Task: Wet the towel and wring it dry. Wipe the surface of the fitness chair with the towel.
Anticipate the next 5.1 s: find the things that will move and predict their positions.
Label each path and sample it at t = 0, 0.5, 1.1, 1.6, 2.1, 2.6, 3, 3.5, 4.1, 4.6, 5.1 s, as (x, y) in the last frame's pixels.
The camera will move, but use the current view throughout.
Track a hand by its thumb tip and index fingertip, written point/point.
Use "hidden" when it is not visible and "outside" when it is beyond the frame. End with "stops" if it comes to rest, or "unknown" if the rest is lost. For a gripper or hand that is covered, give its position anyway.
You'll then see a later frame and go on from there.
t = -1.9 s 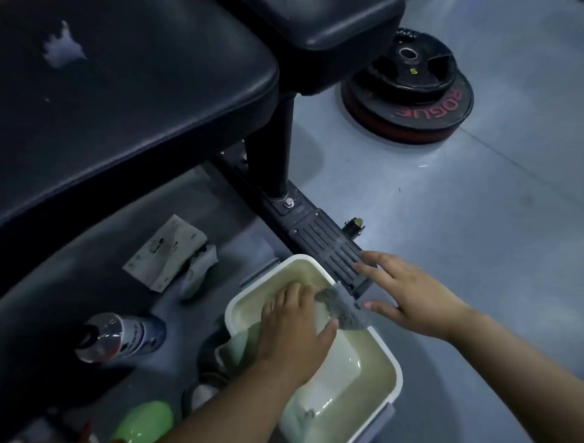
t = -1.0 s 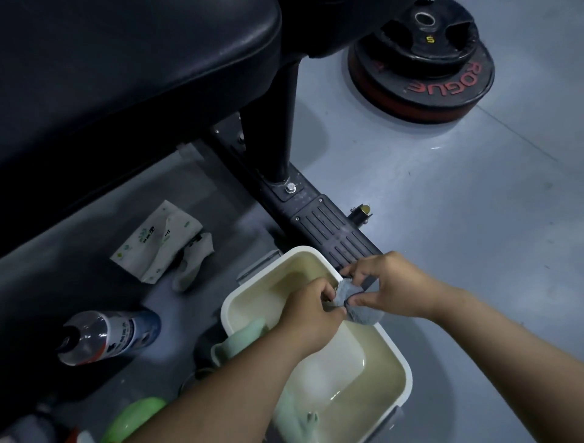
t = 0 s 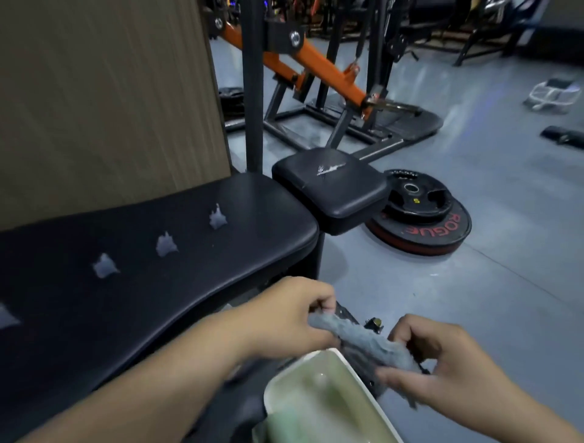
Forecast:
small gray-blue towel: (367, 343) (259, 204) (278, 197) (274, 193) (324, 140) (342, 171) (330, 193) (312, 179) (288, 161) (305, 153) (316, 156)
left hand: (338, 341)/(320, 323) (226, 188)/(225, 171) (248, 172)/(250, 163) (237, 192)/(224, 178) (273, 189)/(249, 173) (291, 210)/(251, 170) stops
right hand: (377, 377)/(401, 359) (303, 197)/(326, 189) (306, 202)/(312, 196) (261, 196)/(254, 176) (326, 120)/(315, 126) (327, 145)/(326, 144) (315, 173)/(317, 165) (307, 187)/(309, 161) (290, 177)/(288, 151) (302, 163)/(303, 145) (315, 169)/(316, 150)

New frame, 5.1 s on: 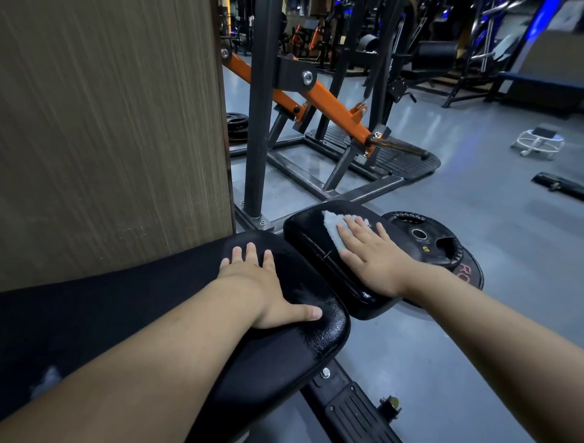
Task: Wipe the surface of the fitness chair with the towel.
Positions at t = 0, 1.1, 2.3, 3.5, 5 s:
small gray-blue towel: (344, 230) (348, 254) hidden (405, 247) (328, 257)
right hand: (342, 245)/(341, 219) (352, 280)/(340, 247) (310, 207)/(312, 213) (400, 251)/(412, 233) (343, 290)/(320, 249)

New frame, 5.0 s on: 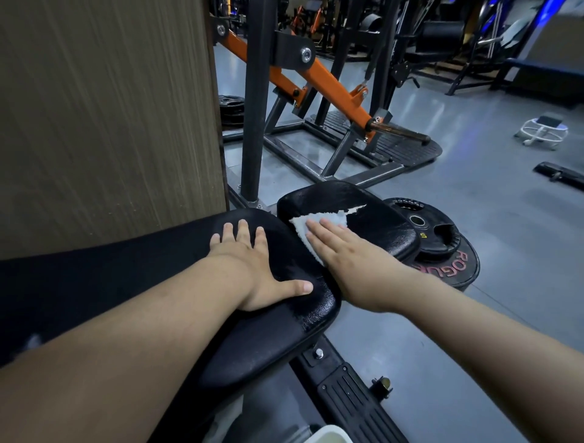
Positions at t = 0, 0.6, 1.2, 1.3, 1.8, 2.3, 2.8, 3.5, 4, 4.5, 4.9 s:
small gray-blue towel: (318, 234) (311, 214) (356, 244) (348, 246) (277, 288) (249, 244) (238, 255) (189, 261) (178, 305) (157, 308) (123, 278)
left hand: (311, 285)/(260, 225) (307, 285)/(257, 223) (296, 263)/(252, 219) (269, 262)/(235, 215) (186, 343)/(143, 246) (187, 361)/(151, 252) (186, 357)/(148, 252) (179, 358)/(151, 260) (63, 404)/(56, 277) (62, 438)/(59, 287) (64, 430)/(53, 301)
right hand: (333, 267)/(310, 225) (299, 214)/(307, 188) (359, 227)/(367, 253) (352, 221)/(369, 253) (269, 294)/(253, 267) (235, 253)/(239, 216) (226, 267)/(224, 228) (163, 261)/(164, 223) (157, 335)/(164, 270) (122, 310)/(131, 255) (86, 277)/(97, 236)

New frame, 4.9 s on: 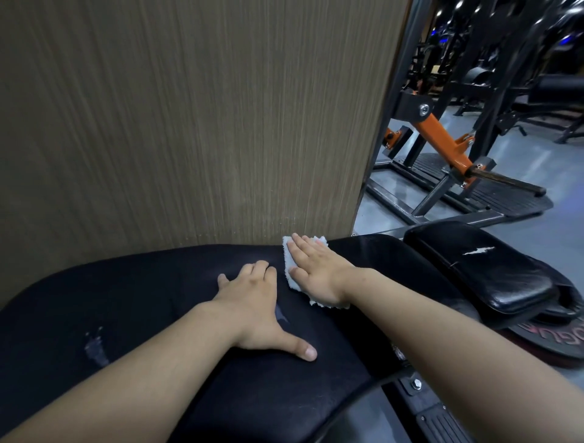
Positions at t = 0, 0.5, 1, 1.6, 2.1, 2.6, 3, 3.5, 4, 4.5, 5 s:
small gray-blue towel: (308, 270) (335, 352) (292, 322) (268, 268) (268, 347) (267, 385) (244, 308) (229, 281) (176, 442) (177, 382) (199, 272)
left hand: (315, 355)/(275, 276) (254, 364)/(218, 264) (229, 383)/(200, 281) (228, 377)/(200, 280) (228, 379)/(196, 281) (221, 378)/(201, 283) (156, 395)/(153, 282) (142, 410)/(139, 292) (96, 438)/(101, 303) outside/(49, 322) outside/(54, 317)
right hand: (292, 264)/(292, 238) (329, 383)/(317, 317) (275, 321)/(273, 277) (254, 268)/(257, 240) (253, 361)/(253, 306) (250, 404)/(251, 339) (227, 311)/(231, 271) (216, 282)/(217, 250) outside/(169, 382) (153, 385)/(155, 324) (181, 269)/(185, 240)

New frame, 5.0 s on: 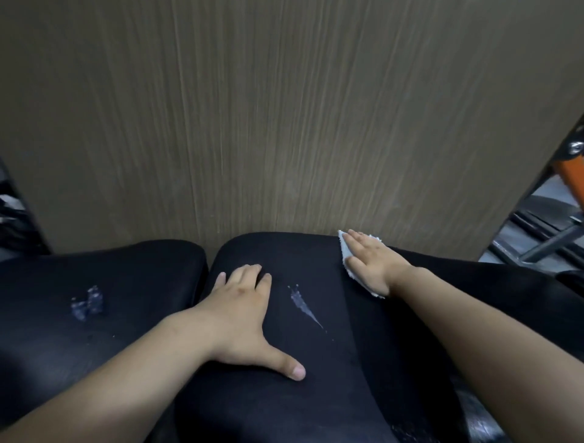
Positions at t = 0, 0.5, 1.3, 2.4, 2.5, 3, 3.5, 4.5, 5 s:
small gray-blue towel: (360, 261) (352, 295) (326, 377) (296, 294) (294, 316) (287, 419) (284, 324) (249, 354) (223, 418)
left hand: (302, 376)/(269, 268) (299, 369)/(265, 269) (265, 376)/(236, 277) (262, 366)/(236, 275) (259, 364)/(231, 274) (222, 401)/(204, 293) (229, 389)/(209, 282) (174, 323)/(181, 281) (176, 328)/(179, 295)
right hand: (349, 255)/(346, 231) (337, 295)/(336, 260) (304, 389)/(301, 324) (280, 293)/(279, 256) (276, 319)/(273, 275) (259, 442)/(265, 354) (258, 314)/(265, 270) (223, 346)/(228, 294) (190, 396)/(200, 327)

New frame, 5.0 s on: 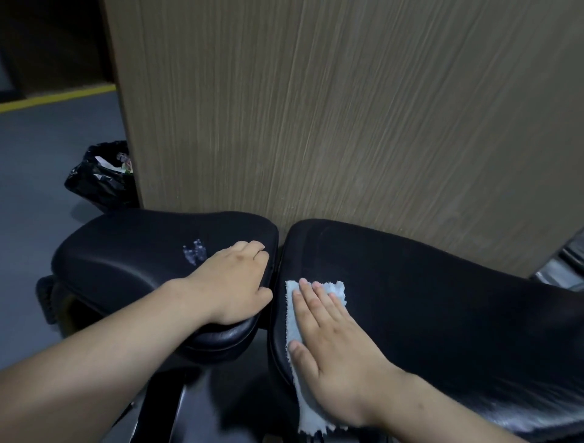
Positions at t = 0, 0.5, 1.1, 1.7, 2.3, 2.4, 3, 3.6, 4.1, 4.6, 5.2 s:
small gray-blue towel: (316, 354) (303, 263) (318, 238) (376, 250) (448, 274) (459, 280) (553, 307) outside outside outside outside
left hand: (272, 281)/(268, 257) (273, 262)/(269, 259) (323, 252)/(304, 246) (384, 266)/(363, 250) (469, 301)/(441, 281) (493, 311)/(461, 290) (553, 333)/(507, 301) (552, 334)/(507, 304) (547, 332)/(505, 303) (548, 333)/(505, 305) (553, 333)/(507, 304)
right hand: (291, 332)/(295, 282) (285, 251)/(287, 224) (310, 221)/(315, 226) (370, 233)/(370, 233) (442, 259)/(442, 261) (454, 264)/(450, 261) (545, 288)/(553, 297) outside outside outside outside

